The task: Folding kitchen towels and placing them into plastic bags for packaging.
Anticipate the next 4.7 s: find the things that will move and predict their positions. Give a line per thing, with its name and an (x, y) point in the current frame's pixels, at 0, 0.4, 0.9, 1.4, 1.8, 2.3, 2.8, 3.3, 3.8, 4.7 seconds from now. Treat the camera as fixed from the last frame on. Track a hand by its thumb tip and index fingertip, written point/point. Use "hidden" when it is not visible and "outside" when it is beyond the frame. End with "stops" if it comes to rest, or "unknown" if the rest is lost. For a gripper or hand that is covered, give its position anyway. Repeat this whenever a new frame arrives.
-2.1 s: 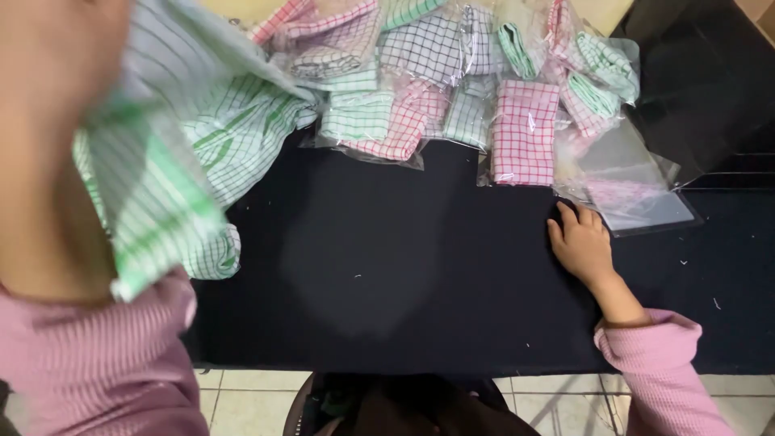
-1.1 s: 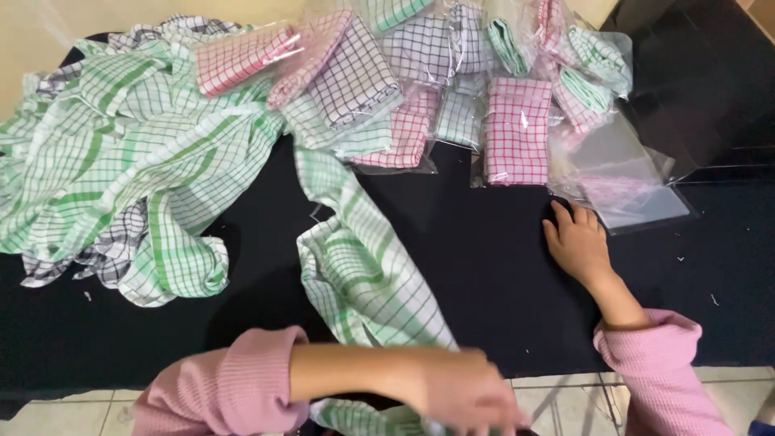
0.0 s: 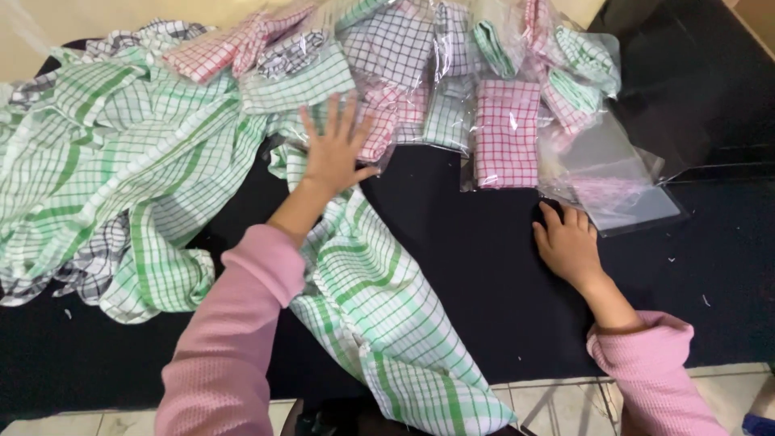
green and white checked kitchen towel: (381, 309) (381, 309) (381, 309) (420, 313) (422, 311) (394, 303) (402, 289) (387, 213) (383, 196) (392, 243)
left hand: (378, 173)/(374, 115) (404, 162)/(389, 116) (334, 217)/(306, 200) (338, 254)/(341, 250) (327, 269)/(326, 269) (245, 346)/(243, 341) (309, 203)/(286, 210) (246, 67)/(245, 62) (333, 329)/(354, 272) (243, 413)/(231, 404)
right hand: (534, 224)/(542, 205) (534, 224)/(542, 205) (452, 277)/(437, 258) (489, 281)/(474, 275) (493, 247)/(495, 235) (537, 202)/(535, 196) (563, 196)/(562, 204) (579, 95)/(580, 84) (436, 289)/(415, 256) (598, 379)/(592, 372)

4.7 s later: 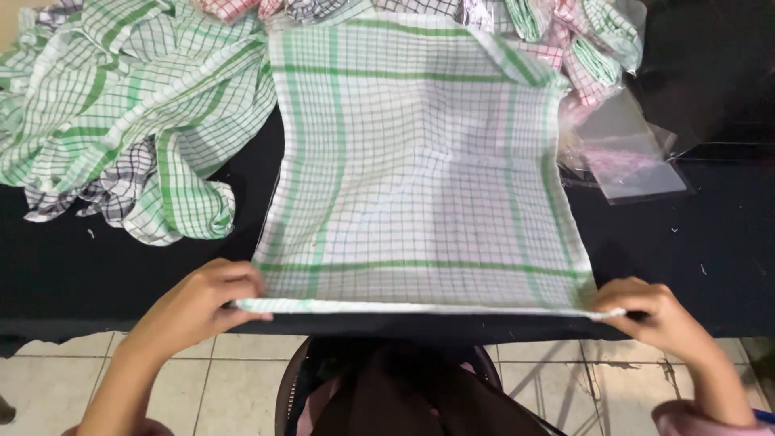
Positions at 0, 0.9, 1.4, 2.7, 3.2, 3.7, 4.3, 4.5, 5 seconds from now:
green and white checked kitchen towel: (418, 176) (415, 186) (416, 185) (414, 186) (415, 186) (416, 191) (417, 218) stops
left hand: (268, 322)/(258, 313) (278, 171)/(263, 161) (276, 251)/(245, 220) (333, 233)/(318, 184) (342, 111)/(349, 76) (320, 109)/(311, 98) (259, 249)/(279, 243) (256, 258)/(276, 248) (349, 234)/(344, 211)
right hand: (598, 321)/(592, 314) (546, 161)/(554, 148) (564, 233)/(583, 215) (514, 200)/(512, 175) (477, 144)/(492, 114) (542, 125)/(533, 117) (579, 249)/(556, 234) (575, 258)/(550, 242) (523, 223)/(505, 201)

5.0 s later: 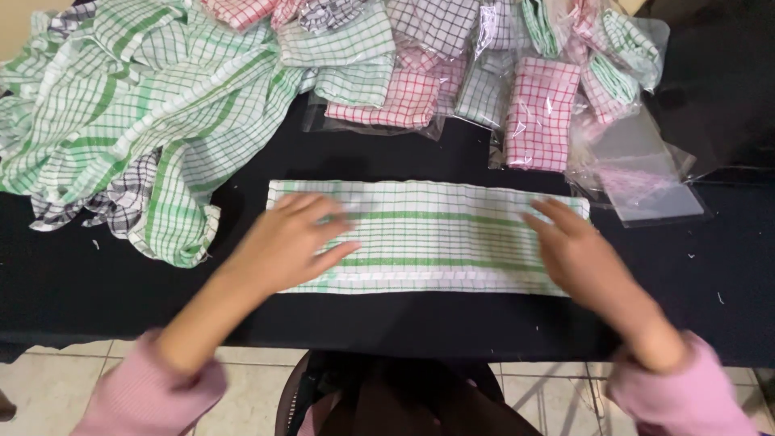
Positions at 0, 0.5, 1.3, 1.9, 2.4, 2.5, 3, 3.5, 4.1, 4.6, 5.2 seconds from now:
green and white checked kitchen towel: (430, 237) (428, 237) (429, 238) (438, 230) (434, 234) (434, 234) (418, 228) (433, 231) (481, 233) (487, 235) (488, 235)
left hand: (360, 254)/(354, 230) (371, 228)/(365, 193) (298, 230)/(302, 206) (309, 237)/(300, 178) (299, 254)/(292, 181) (299, 258)/(291, 182) (287, 261)/(279, 179) (298, 254)/(291, 162) (466, 222)/(466, 163) (428, 254)/(437, 207) (428, 267)/(433, 216)
right hand: (536, 245)/(518, 221) (503, 215)/(503, 186) (558, 225)/(582, 187) (587, 214)/(584, 196) (575, 234)/(581, 206) (572, 224)/(583, 193) (512, 223)/(530, 197) (378, 184)/(380, 169) (475, 163)/(442, 176) (468, 211)/(476, 181) (426, 217)/(430, 186)

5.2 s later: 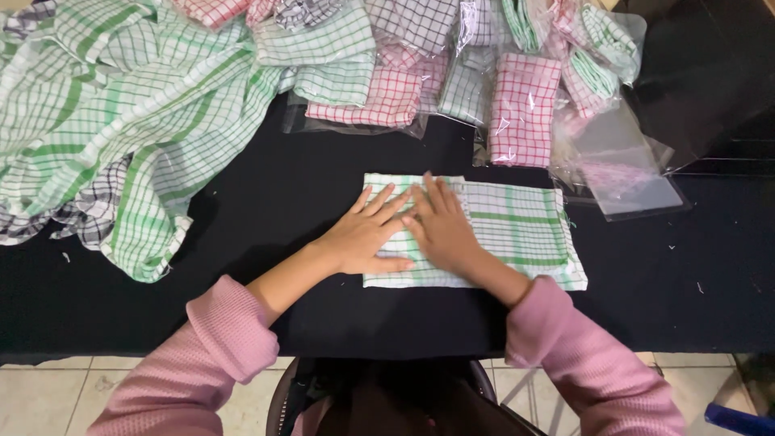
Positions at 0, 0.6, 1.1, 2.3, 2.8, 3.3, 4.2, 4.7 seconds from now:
green and white checked kitchen towel: (470, 234) (470, 234) (493, 233) (497, 231) (501, 237) (502, 238) (460, 242) (479, 231)
left hand: (411, 268)/(416, 216) (390, 233)/(379, 193) (433, 217)/(427, 170) (486, 250)/(475, 187) (493, 258)/(480, 198) (487, 264)/(476, 198) (425, 256)/(418, 188) (473, 243)/(461, 185)
right hand: (408, 218)/(411, 186) (439, 194)/(440, 164) (475, 184)/(460, 173) (499, 176)/(465, 181) (489, 194)/(487, 182) (463, 204)/(466, 178) (452, 195)/(438, 184) (508, 183)/(457, 179)

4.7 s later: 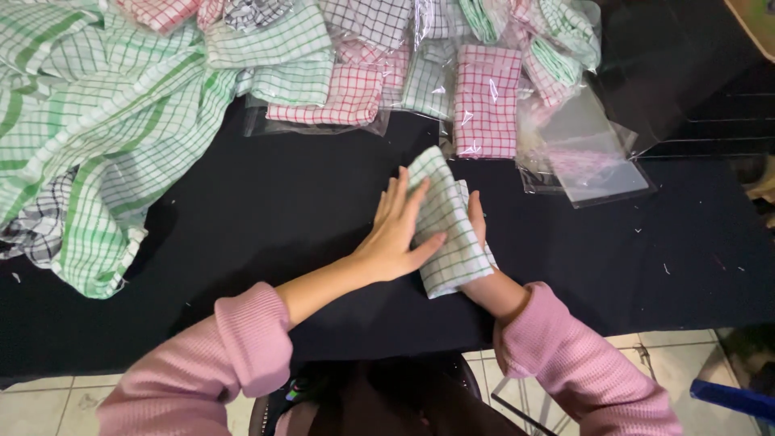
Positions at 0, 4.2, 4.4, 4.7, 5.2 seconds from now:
green and white checked kitchen towel: (451, 225) (379, 233) stops
left hand: (444, 238)/(430, 180) (378, 259)/(359, 195) stops
right hand: (476, 175)/(427, 174) (593, 394)/(601, 402) (601, 154)/(598, 144) (553, 157)/(562, 146) (574, 143)/(573, 139)

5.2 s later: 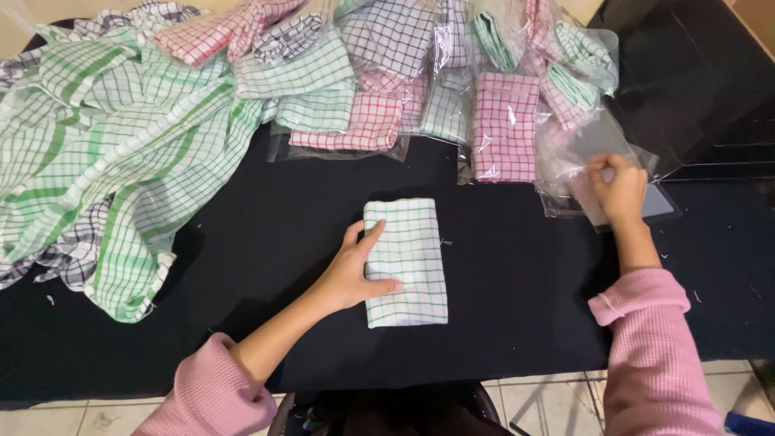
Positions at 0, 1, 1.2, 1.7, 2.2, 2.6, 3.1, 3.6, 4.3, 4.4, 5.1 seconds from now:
clear plastic bag: (602, 163) (605, 167) (469, 187) (395, 184) (379, 185) (380, 185) (392, 181) (396, 169) (385, 173) (376, 172) (365, 177)
left hand: (401, 287)/(381, 222) (410, 231)/(418, 229) (406, 203)/(450, 238) (386, 208)/(401, 188) (395, 213)/(393, 200) (405, 224)/(392, 207) (420, 232)/(402, 193) (371, 198)/(378, 185) (358, 215)/(371, 197) (348, 209)/(361, 185) (335, 187)/(332, 157)
right hand: (592, 168)/(591, 164) (612, 161)/(602, 159) (500, 221)/(487, 222) (434, 248)/(427, 243) (441, 226)/(438, 218) (437, 222)/(433, 216) (452, 205)/(443, 201) (450, 204)/(441, 202) (433, 219)/(437, 205) (460, 203)/(451, 199) (428, 222)/(425, 217)

